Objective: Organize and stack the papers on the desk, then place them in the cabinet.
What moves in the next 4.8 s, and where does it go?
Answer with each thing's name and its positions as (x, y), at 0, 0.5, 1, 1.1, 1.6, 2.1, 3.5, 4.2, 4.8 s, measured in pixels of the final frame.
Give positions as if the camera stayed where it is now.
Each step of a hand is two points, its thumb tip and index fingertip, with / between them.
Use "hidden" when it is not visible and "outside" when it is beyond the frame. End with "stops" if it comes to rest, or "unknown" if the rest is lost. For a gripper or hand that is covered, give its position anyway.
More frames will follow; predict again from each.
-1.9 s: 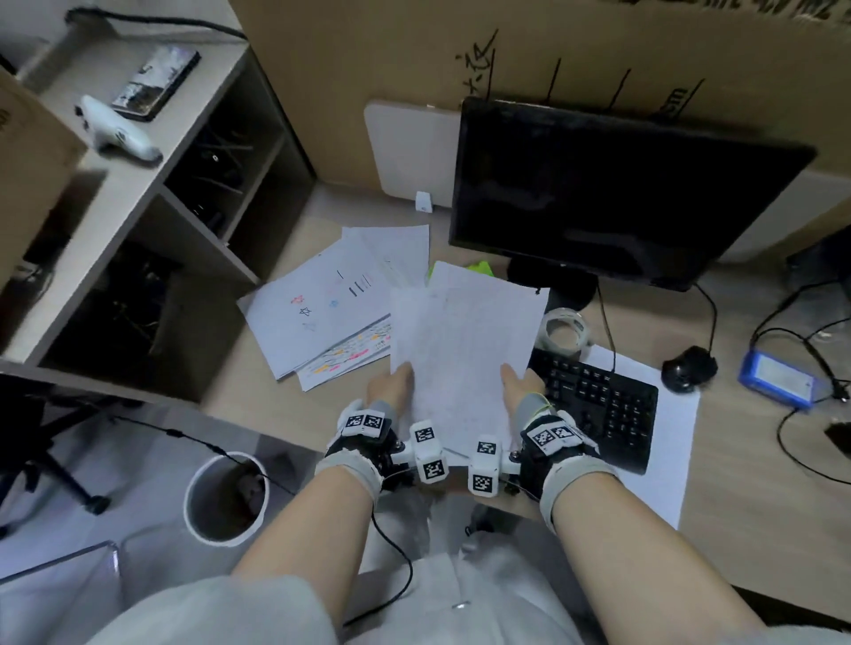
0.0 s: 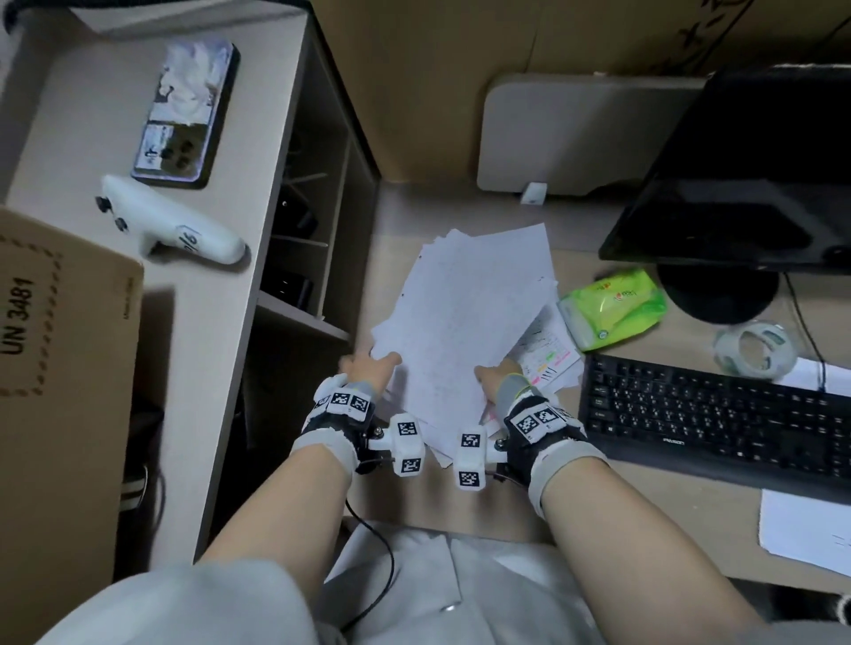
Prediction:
stack of white papers: (463, 332) (498, 359) (474, 369) (466, 372) (450, 376) (500, 348) (492, 317) (515, 204) (503, 277)
left hand: (396, 357)/(367, 349) (442, 356)/(416, 360) (429, 389)/(412, 392) (420, 380)/(411, 387) (419, 385)/(411, 380) (451, 331)/(448, 319) (469, 325)/(447, 333) (444, 257)/(436, 238) (438, 269)/(436, 250)

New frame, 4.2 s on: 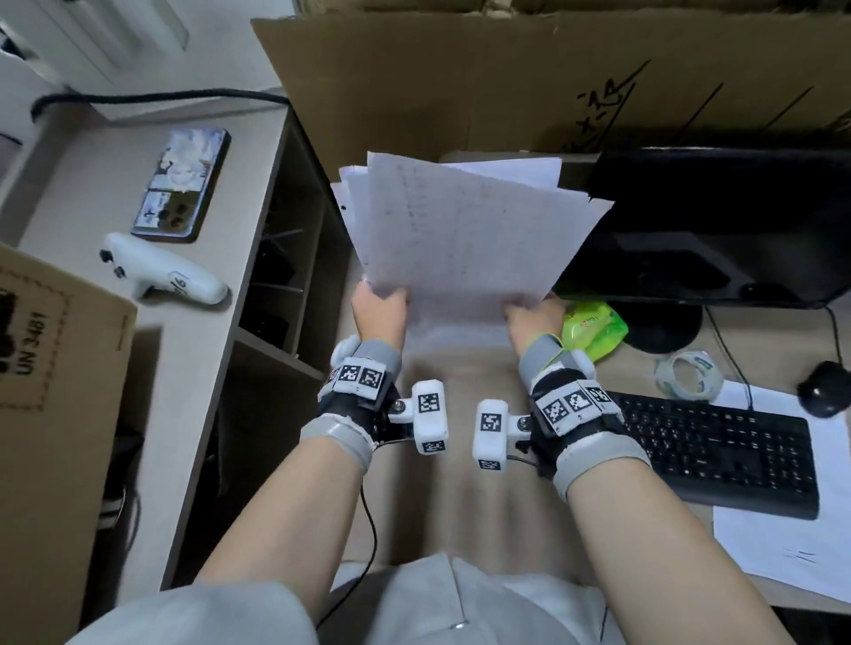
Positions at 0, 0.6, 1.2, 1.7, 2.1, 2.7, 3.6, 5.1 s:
stack of white papers: (463, 253) (455, 313) (452, 326) (573, 371) (695, 426) (775, 475) (742, 468) (739, 478)
white papers with pen strokes: (787, 525) (787, 525) (787, 525) (787, 525) (787, 525) (787, 525) (823, 489) (832, 435)
left hand: (404, 298)/(397, 281) (398, 307)/(396, 292) (398, 330)/(392, 324) (532, 357)/(526, 348) (675, 428)/(636, 416) (746, 474)/(705, 465) (723, 483)/(687, 478) (754, 466)/(705, 483)
right hand: (514, 309)/(514, 296) (491, 317)/(494, 315) (483, 340)/(498, 340) (630, 377)/(627, 374) (766, 434)/(755, 423) (843, 525)/(837, 515) (839, 524)/(836, 530) outside

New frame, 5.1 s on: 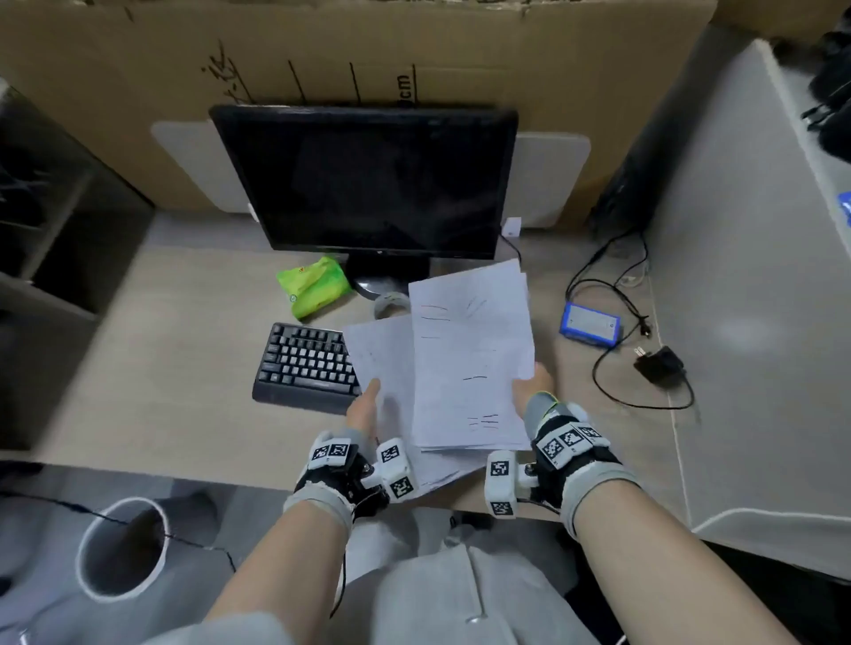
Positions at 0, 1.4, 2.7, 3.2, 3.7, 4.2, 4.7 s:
stack of white papers: (392, 392) (438, 391) (651, 275) (572, 354) (574, 358) (575, 331) (412, 303)
left hand: (383, 374)/(381, 402) (385, 405)/(393, 392) (564, 278)/(561, 251) (530, 340)/(521, 330) (520, 345)/(511, 328) (525, 336)/(508, 335) (389, 345)/(382, 350)
right hand: (519, 376)/(517, 370) (475, 411)/(498, 407) (675, 317)/(688, 317) (611, 378)/(611, 382) (602, 381)/(604, 381) (606, 341)/(615, 338) (448, 338)/(474, 342)

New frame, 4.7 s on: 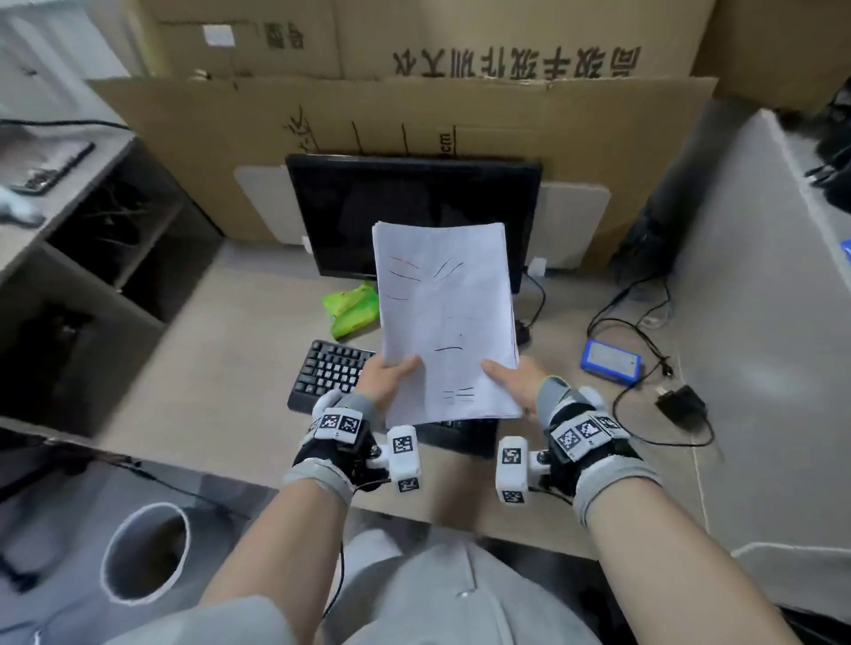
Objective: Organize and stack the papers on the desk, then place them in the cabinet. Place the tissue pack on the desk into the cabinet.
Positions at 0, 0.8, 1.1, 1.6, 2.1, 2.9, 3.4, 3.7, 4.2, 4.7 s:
stack of white papers: (445, 323) (171, 296) (115, 282) (151, 285) (193, 290) (203, 261) (180, 254) (178, 259) (173, 260) (169, 261)
left hand: (422, 358)/(415, 364) (167, 326)/(169, 323) (113, 314)/(116, 311) (138, 306)/(139, 300) (168, 323)/(175, 325) (162, 305)/(157, 306) (170, 306)/(172, 312) (169, 318)/(164, 315) (168, 322)/(170, 321) (182, 313)/(184, 315)
right hand: (476, 355)/(499, 365) (239, 316)/(264, 308) (204, 295)/(207, 284) (214, 303)/(213, 297) (227, 311)/(246, 311) (247, 286)/(250, 290) (207, 269)/(214, 273) (184, 269)/(199, 274) (197, 273)/(197, 273) (216, 283)/(218, 278)

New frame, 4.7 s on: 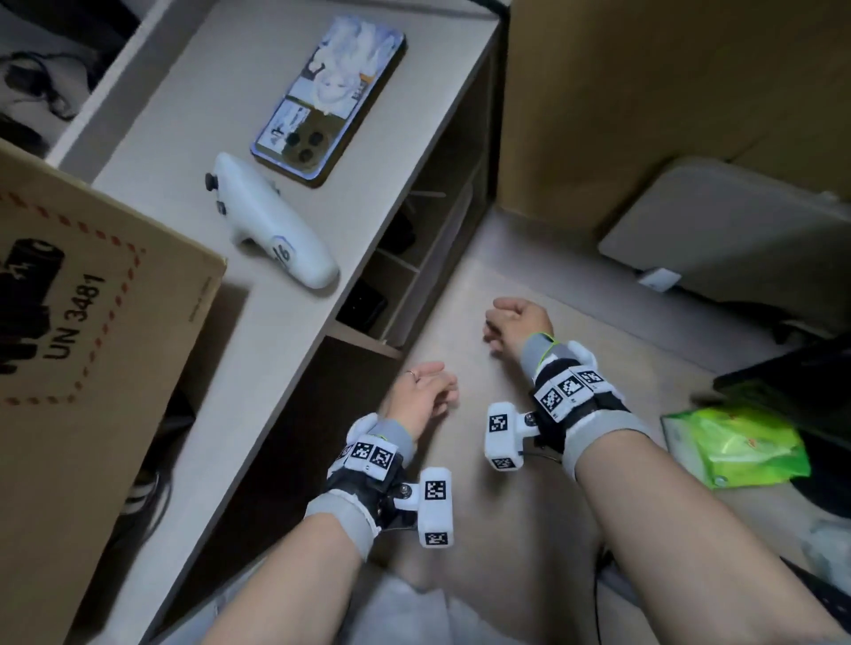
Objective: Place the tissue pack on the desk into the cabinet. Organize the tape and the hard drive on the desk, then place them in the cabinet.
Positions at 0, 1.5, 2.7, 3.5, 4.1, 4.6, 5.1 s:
green tissue pack: (735, 446) (621, 397) (347, 398) (338, 379) stops
roll of clear tape: (831, 548) (831, 548) (831, 548) (831, 548) (831, 548) (831, 548) outside
left hand: (453, 380)/(444, 369) (612, 436)/(610, 431) (365, 424)/(371, 440) (363, 417)/(370, 433) (598, 526)/(602, 507) outside/(846, 611) outside
right hand: (490, 316)/(493, 306) (618, 422)/(639, 421) (387, 418)/(392, 403) (411, 422)/(415, 406) (668, 550)/(652, 527) outside outside

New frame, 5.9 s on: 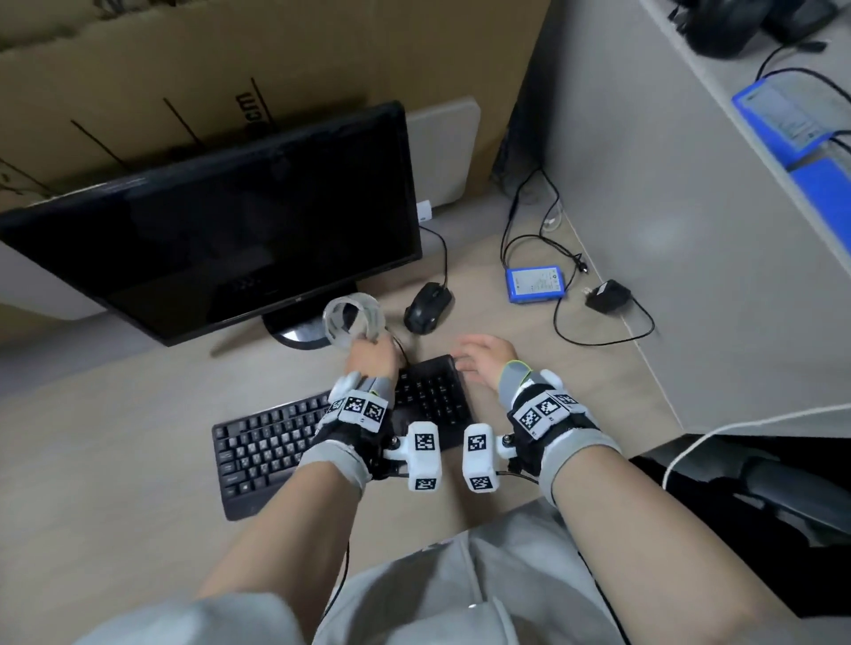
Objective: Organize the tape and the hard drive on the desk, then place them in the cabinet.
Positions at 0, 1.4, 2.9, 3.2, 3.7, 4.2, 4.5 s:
roll of clear tape: (354, 321) (501, 346) hidden hidden hidden hidden hidden
blue hard drive with cable: (535, 283) (512, 296) (379, 423) (390, 429) (413, 384) (400, 389) (430, 360)
left hand: (382, 331)/(374, 338) (458, 310)/(461, 311) (411, 367)/(405, 403) (416, 366)/(408, 406) (411, 300)/(438, 318) (342, 288)/(372, 293) (377, 267)/(386, 257)
right hand: (464, 351)/(456, 341) (519, 317)/(526, 289) (430, 330)/(425, 330) (447, 333)/(439, 337) (450, 334)/(429, 318) (419, 419)/(386, 386) (427, 372)/(429, 351)

